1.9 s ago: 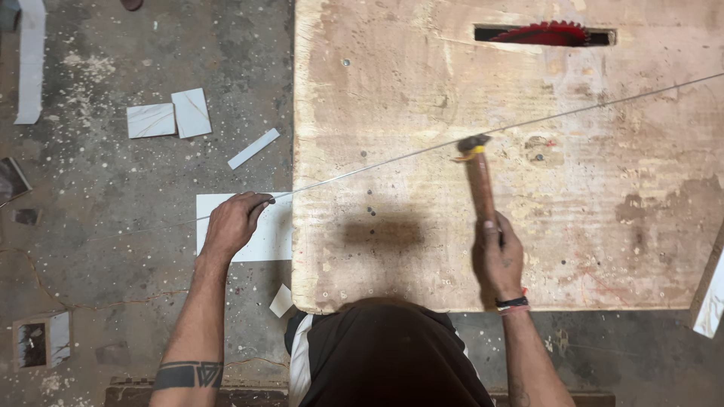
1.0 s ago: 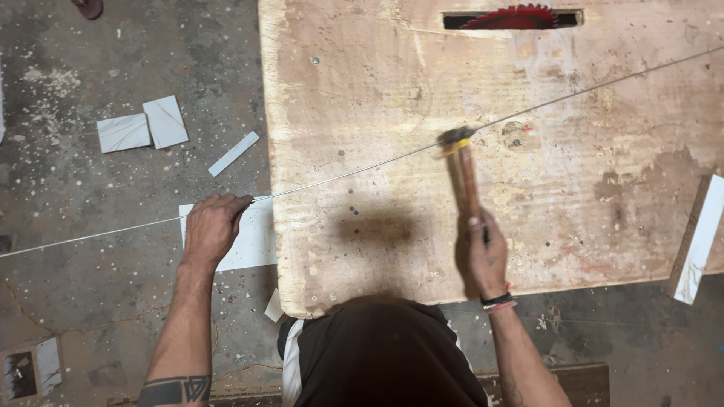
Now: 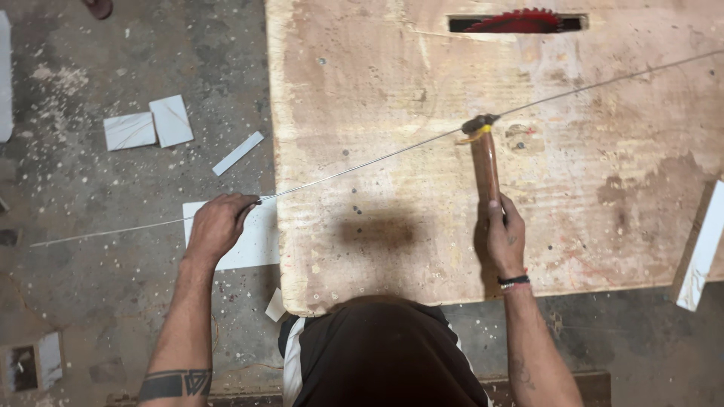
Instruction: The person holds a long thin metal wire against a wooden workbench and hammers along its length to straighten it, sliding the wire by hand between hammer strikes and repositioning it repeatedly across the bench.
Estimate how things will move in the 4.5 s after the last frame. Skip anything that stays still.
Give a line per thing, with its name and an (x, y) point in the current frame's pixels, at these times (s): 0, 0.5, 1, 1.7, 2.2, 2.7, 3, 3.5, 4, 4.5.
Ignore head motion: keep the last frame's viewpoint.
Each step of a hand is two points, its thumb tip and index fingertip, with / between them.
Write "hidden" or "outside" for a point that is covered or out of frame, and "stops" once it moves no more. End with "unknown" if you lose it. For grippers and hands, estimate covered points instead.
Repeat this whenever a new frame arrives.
wooden-handled hammer: (489, 172) (456, 175) (407, 189) (376, 194) (374, 199) (391, 191) (359, 198) (346, 205) (367, 200) (399, 198)
long thin metal wire: (390, 156) (391, 152) (396, 150) (384, 149) (385, 150) (387, 147) (384, 148) (388, 146) (397, 144) (405, 141)
left hand: (252, 206)/(256, 200) (254, 209)/(259, 203) (259, 203)/(266, 197) (276, 195)/(282, 191) (252, 204)/(253, 199) (280, 192)/(279, 188) (279, 191)/(279, 189) (281, 191)/(282, 186) (267, 196)/(269, 188) (264, 199)/(264, 195)
right hand: (494, 202)/(494, 191) (464, 214)/(461, 201) (431, 222)/(431, 207) (403, 226)/(402, 206) (400, 229)/(399, 216) (412, 230)/(411, 213) (388, 229)/(387, 213) (379, 234)/(375, 218) (391, 229)/(392, 213) (418, 232)/(417, 218)

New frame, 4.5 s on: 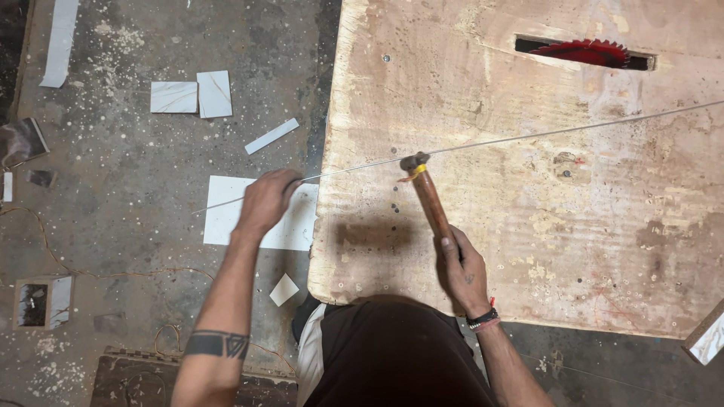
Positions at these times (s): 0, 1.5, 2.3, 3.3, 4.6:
wooden-handled hammer: (431, 203) (450, 190) (490, 184) (510, 184) (434, 197)
long thin metal wire: (447, 149) (463, 147) (457, 150) (472, 151) (498, 149)
left hand: (300, 182)/(300, 178) (312, 180)/(313, 175) (312, 180)/(312, 176) (249, 191)/(247, 184) (312, 187)/(310, 188)
right hand: (446, 240)/(445, 227) (467, 229)/(465, 221) (498, 223)/(503, 212) (514, 219)/(516, 212) (446, 237)/(447, 225)

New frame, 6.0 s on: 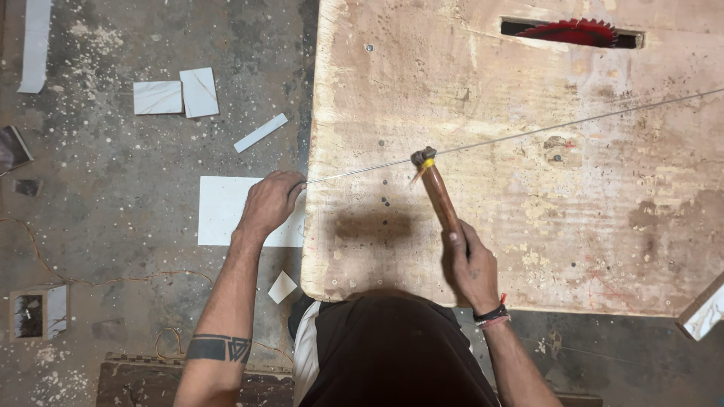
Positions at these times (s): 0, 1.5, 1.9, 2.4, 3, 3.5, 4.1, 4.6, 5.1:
wooden-handled hammer: (439, 197) (394, 198) (439, 193) (459, 194) (395, 203) (395, 201) (407, 202) (397, 201) (374, 210)
long thin metal wire: (498, 140) (492, 142) (497, 141) (504, 139) (511, 137) stops
left hand: (303, 185)/(303, 182) (306, 183)/(308, 178) (304, 183)/(306, 180) (274, 191)/(275, 187) (307, 184)/(306, 181) (303, 186)/(302, 181) (311, 188)/(309, 189) (311, 183)/(307, 188) (313, 183)/(305, 184)
right hand: (456, 240)/(457, 226) (422, 234)/(421, 219) (456, 233)/(455, 218) (472, 233)/(472, 223) (424, 236)/(423, 220) (419, 231)/(421, 217) (428, 241)/(427, 227) (424, 241)/(426, 225) (403, 238)/(399, 214)

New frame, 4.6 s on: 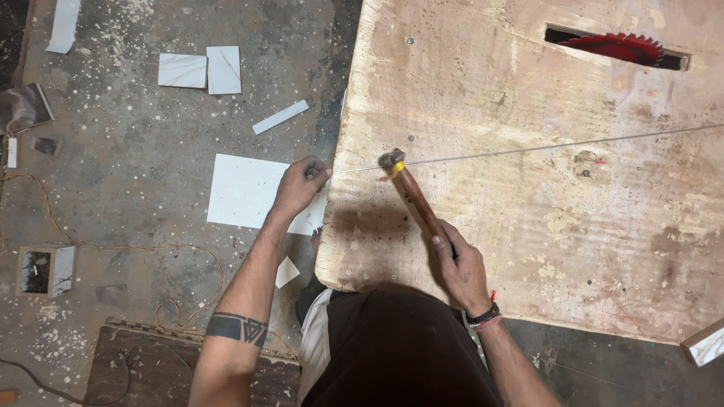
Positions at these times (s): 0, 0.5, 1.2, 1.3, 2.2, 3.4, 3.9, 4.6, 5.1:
wooden-handled hammer: (415, 199) (393, 204) (405, 199) (410, 197) (430, 199) (497, 193) (514, 191) (532, 187) (435, 201)
long thin metal wire: (543, 147) (543, 147) (542, 146) (542, 146) (541, 142) (553, 141) (559, 141) (561, 141) (552, 142)
left hand: (331, 172)/(326, 176) (333, 172)/(325, 171) (332, 171)/(322, 172) (331, 169)/(323, 171) (330, 165)/(319, 173) (323, 167)/(314, 175) (321, 168)/(312, 176) (321, 167)/(313, 176) (326, 166)/(317, 174)
right hand: (438, 242)/(441, 226) (420, 235)/(418, 211) (432, 238)/(432, 223) (433, 234)/(434, 216) (451, 237)/(451, 219) (503, 233)/(506, 219) (516, 231)/(518, 218) (530, 226)/(534, 216) (455, 238)/(456, 220)

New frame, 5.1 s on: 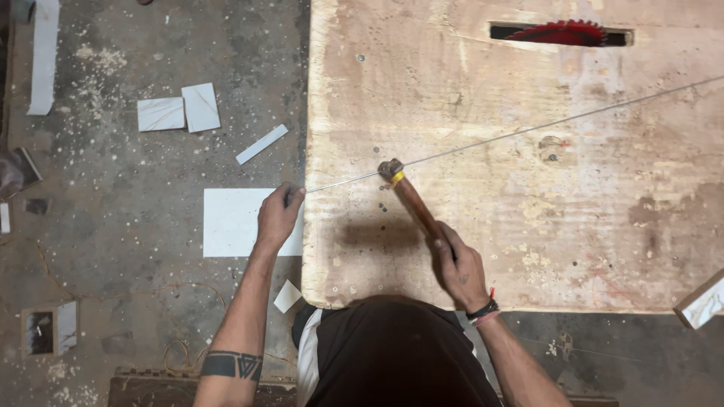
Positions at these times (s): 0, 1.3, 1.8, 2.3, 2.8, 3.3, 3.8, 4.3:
wooden-handled hammer: (414, 206) (494, 220) (494, 226) (494, 226) (494, 226) (494, 226) (494, 226) (491, 214)
long thin metal wire: (518, 132) (564, 153) (614, 201) (676, 314) (578, 359) (560, 372) (572, 374) hidden
left hand: (305, 188)/(298, 196) (336, 241)/(337, 248) (395, 277)/(396, 270) (480, 311)/(474, 305) (467, 343)/(461, 334) (422, 313)/(418, 307) (439, 321)/(437, 318) (449, 182)/(450, 182)
right hand: (440, 240)/(439, 222) (462, 242)/(488, 226) (518, 247)/(526, 229) (585, 310)/(592, 298) (501, 339)/(500, 331) (464, 362)/(461, 363) (506, 325)/(508, 322) (450, 248)/(473, 223)

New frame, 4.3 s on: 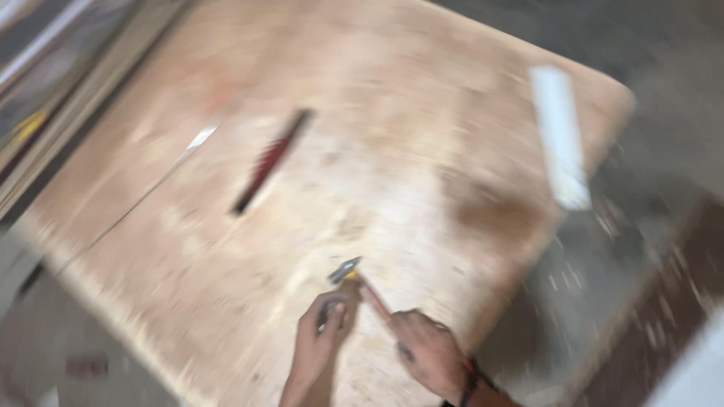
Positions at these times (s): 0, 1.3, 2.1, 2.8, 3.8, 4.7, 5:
wooden-handled hammer: (379, 309) (364, 253) (396, 272) (403, 261) (397, 278) (379, 301) (353, 299)
long thin metal wire: (172, 171) (268, 279) (317, 362) outside outside outside outside
left hand: (341, 307)/(345, 301) (271, 343)/(266, 334) outside/(274, 397) (354, 404)/(349, 384) outside outside outside
right hand: (397, 349)/(386, 314) (398, 268)/(394, 249) (418, 296)/(420, 281) (422, 286)/(427, 261) (420, 303)/(419, 287) (411, 318)/(407, 296) (382, 313)/(379, 281)

